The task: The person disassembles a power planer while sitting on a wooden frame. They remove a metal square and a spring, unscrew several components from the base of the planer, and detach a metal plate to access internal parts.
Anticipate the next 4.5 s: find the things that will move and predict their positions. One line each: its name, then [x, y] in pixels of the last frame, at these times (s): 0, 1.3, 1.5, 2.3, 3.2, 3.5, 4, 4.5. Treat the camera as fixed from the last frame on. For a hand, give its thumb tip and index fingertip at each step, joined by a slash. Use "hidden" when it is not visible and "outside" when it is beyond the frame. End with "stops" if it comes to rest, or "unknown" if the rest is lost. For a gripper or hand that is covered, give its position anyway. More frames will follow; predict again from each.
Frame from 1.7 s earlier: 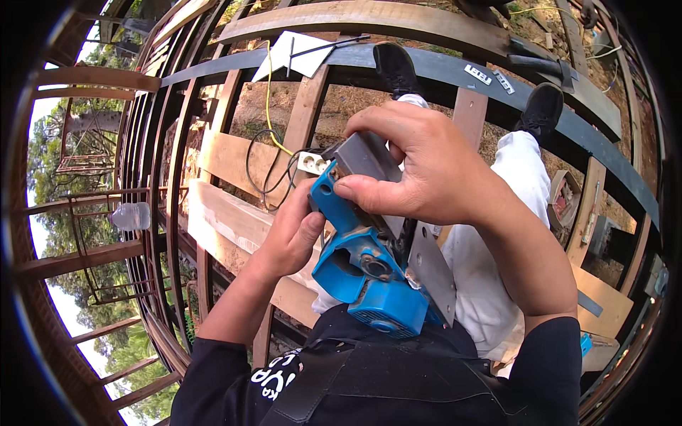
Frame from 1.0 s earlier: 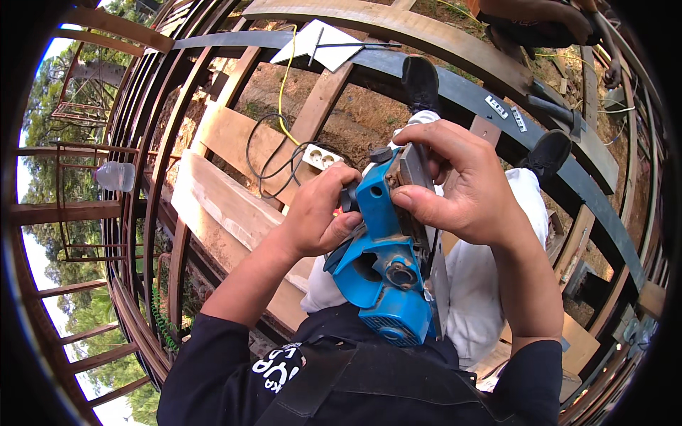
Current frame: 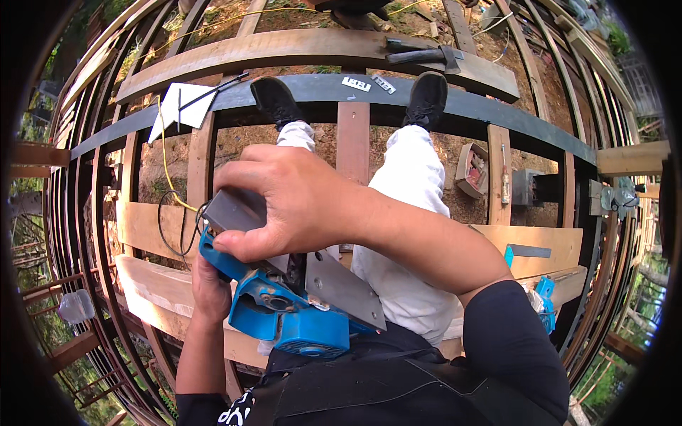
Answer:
blue power planer: [286, 298] [287, 286] [283, 292] [279, 283] [278, 293] [290, 280] [295, 280] [274, 290]
square metal planer shoe plate with tube: [234, 213] [265, 200] [260, 200] [221, 202] [273, 211] [280, 189] [280, 176] [274, 204]
black adjustment knob: hidden [215, 257] [202, 272] hidden [187, 274] [170, 288] [207, 308] [207, 305]
left hand: [189, 248]/[221, 225] [216, 208]/[251, 224] [217, 239]/[245, 230] [173, 231]/[186, 215] [215, 252]/[220, 229] [193, 274]/[194, 252] [218, 305]/[215, 300] [209, 318]/[206, 315]
right hand: [235, 247]/[231, 189] [248, 199]/[242, 171] [242, 218]/[244, 177] [222, 229]/[232, 189] [254, 216]/[251, 168] [260, 203]/[266, 144] [256, 198]/[270, 135] [253, 216]/[250, 152]

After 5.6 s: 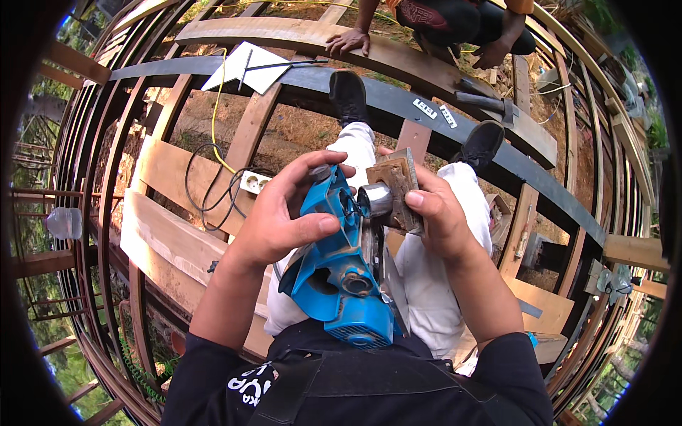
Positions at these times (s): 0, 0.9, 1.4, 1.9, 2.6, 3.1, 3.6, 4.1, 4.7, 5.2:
blue power planer: [343, 272] [342, 271] [345, 276] [352, 276] [363, 270] stops
square metal planer shoe plate with tube: [396, 192] [390, 187] [390, 190] [414, 187] [450, 181] [455, 183] [520, 204] [514, 210] [508, 207] [497, 207]
blue-greased coil spring: [360, 204] [359, 202] [368, 206] [404, 209] [455, 184] [491, 171] [408, 86] [415, 97] [396, 96] [387, 102]
left hand: [336, 222]/[339, 154] [331, 204]/[330, 152] [345, 205]/[333, 197] [367, 204]/[380, 178] [419, 200]/[429, 145] [429, 167]/[427, 127] [393, 86]/[390, 73] [411, 101]/[404, 88] [387, 102]/[391, 88] [380, 102]/[386, 91]
right hand: [410, 196]/[381, 154] [405, 173]/[372, 174] [403, 175]/[372, 178] [444, 168]/[406, 165] [485, 178]/[449, 156] [489, 182]/[449, 160] [549, 216]/[519, 171] [547, 222]/[511, 174] [544, 219]/[508, 172] [538, 214]/[492, 172]

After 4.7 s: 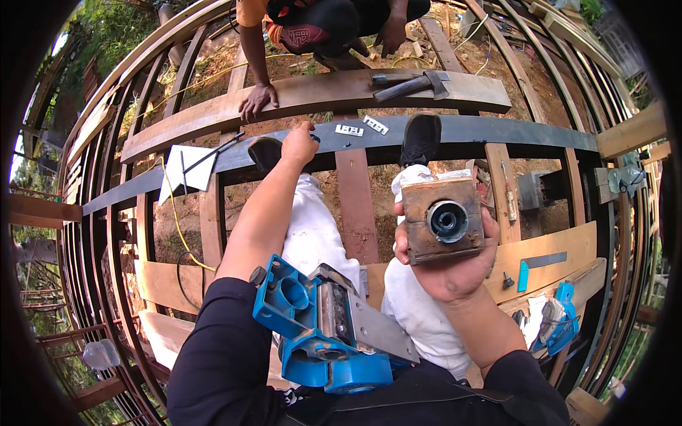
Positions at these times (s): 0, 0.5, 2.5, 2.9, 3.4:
square metal planer shoe plate with tube: [442, 219] [434, 221] [168, 279] [165, 279] [161, 280]
left hand: [313, 143]/[311, 128] [310, 145]/[311, 130] [126, 271]/[150, 249] [133, 245]/[160, 227] [124, 278]/[149, 239]
right hand: [496, 207]/[424, 182] [487, 205]/[414, 184] [460, 250]/[458, 249] [436, 327]/[437, 320] [393, 291]/[388, 268]

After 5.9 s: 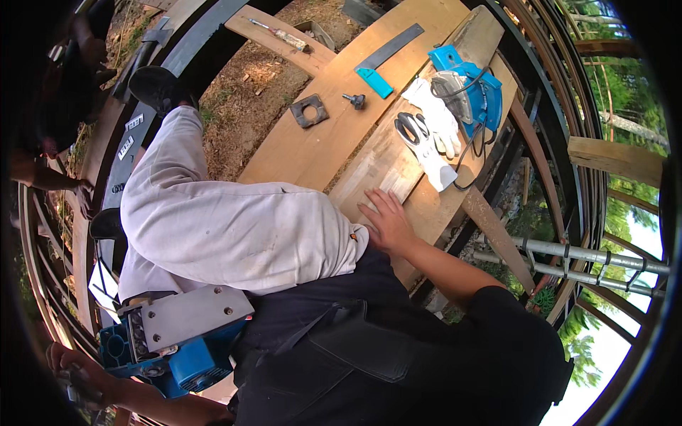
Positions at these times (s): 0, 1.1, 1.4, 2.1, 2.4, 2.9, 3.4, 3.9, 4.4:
blue power planer: [176, 341] [180, 378] [183, 381] [196, 396] stops
square metal planer shoe plate with tube: hidden [154, 425] [153, 418] [169, 424] [173, 422] [164, 419] [154, 417] [138, 389] [131, 382]
dark steel coil spring: hidden [211, 266] [211, 266] [211, 266] [211, 267] [197, 224] [182, 370] [117, 361] [129, 374]
right hand: [369, 222]/[365, 201] [238, 393]/[170, 355] [240, 394]/[174, 360] [214, 377]/[185, 355] [193, 285]/[189, 279] [187, 244]/[184, 235] [166, 384]/[153, 386] [123, 390]/[105, 391] [131, 393]/[115, 399]

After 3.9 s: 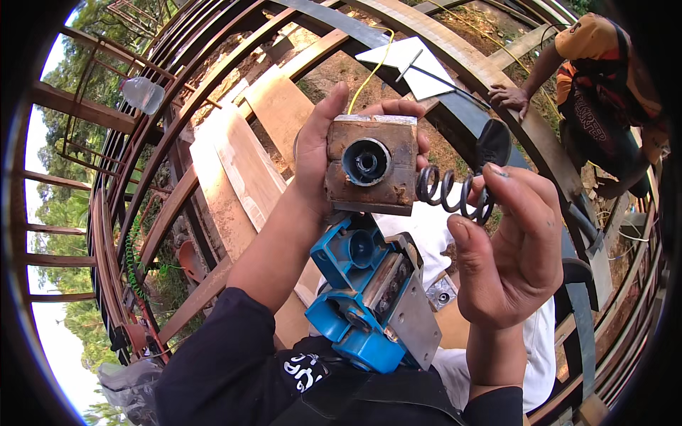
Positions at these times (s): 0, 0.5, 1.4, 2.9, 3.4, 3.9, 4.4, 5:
blue power planer: [375, 298] [375, 298] [375, 298] [379, 304] [384, 307] [415, 321] [425, 314] [437, 316]
square metal planer shoe plate with tube: [371, 165] [403, 180] [381, 176] [464, 171] [478, 182] [544, 295] [539, 301] [530, 275]
dark steel coil spring: [455, 194] [411, 180] [340, 166] [446, 130] [468, 134] [523, 243] [509, 263] [492, 252]
left hand: [331, 79]/[419, 108] [381, 92]/[455, 131] [348, 96]/[433, 118] [316, 309]/[350, 204] [390, 314]/[410, 232] [416, 326]/[453, 246] [438, 283]/[472, 241] [468, 292]/[482, 243]
right hand: [446, 227]/[481, 178] [413, 211]/[431, 157] [461, 213]/[458, 196] [437, 196]/[485, 155] [454, 209]/[499, 167] [541, 342]/[580, 238] [572, 310]/[547, 253] [565, 263]/[531, 234]

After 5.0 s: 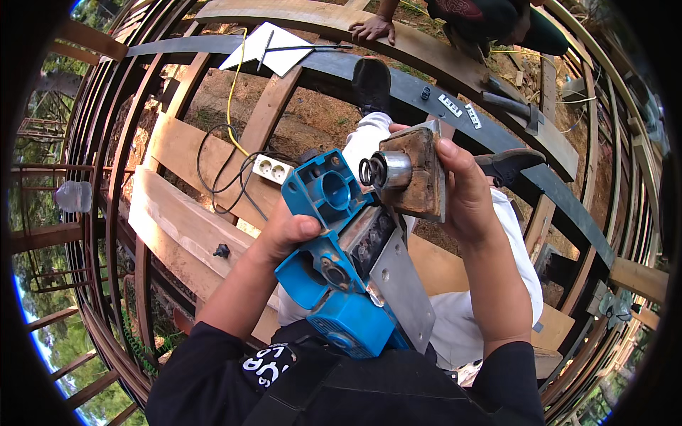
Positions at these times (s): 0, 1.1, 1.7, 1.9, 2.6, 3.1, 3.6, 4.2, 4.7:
blue power planer: [352, 261] [351, 263] [349, 261] [346, 262] [344, 264] [343, 270] [348, 277] [340, 268] [340, 262]
square metal planer shoe plate with tube: [411, 173] [411, 180] [442, 175] [433, 166] [393, 169] [349, 185] [337, 195] [323, 182] [322, 173]
dark steel coil spring: [372, 171] [378, 191] [431, 166] [435, 161] [352, 178] hidden hidden hidden hidden
left hand: [316, 222]/[349, 169] [313, 231]/[350, 170] [309, 228]/[344, 170] [306, 227]/[340, 173] [308, 228]/[348, 165] [311, 230]/[346, 164] [317, 235]/[350, 171] [296, 211]/[339, 165] [296, 190]/[345, 163]
right hand: [442, 137]/[392, 131] [463, 177]/[386, 126] [483, 224]/[458, 123] [471, 233]/[464, 126] [426, 217]/[418, 122] [370, 239]/[363, 157] [357, 249]/[343, 178] [364, 215]/[341, 184] [358, 207]/[353, 180]

